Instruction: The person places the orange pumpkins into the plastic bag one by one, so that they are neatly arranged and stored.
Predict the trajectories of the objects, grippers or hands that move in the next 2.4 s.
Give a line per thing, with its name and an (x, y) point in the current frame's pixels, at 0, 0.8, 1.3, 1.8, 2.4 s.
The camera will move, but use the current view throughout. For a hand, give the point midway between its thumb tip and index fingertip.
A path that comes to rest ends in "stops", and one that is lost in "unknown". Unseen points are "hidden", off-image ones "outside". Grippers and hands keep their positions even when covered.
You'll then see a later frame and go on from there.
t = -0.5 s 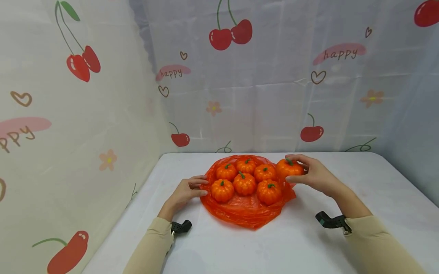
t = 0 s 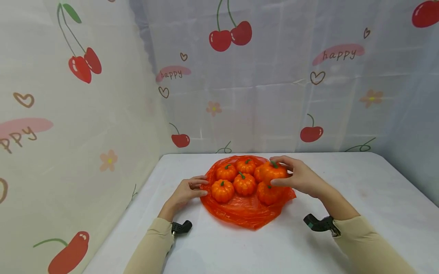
small orange pumpkin: (274, 174) (247, 187) (244, 194) (242, 196) hidden
right hand: (272, 173) (246, 189) (242, 197) (243, 199) unknown

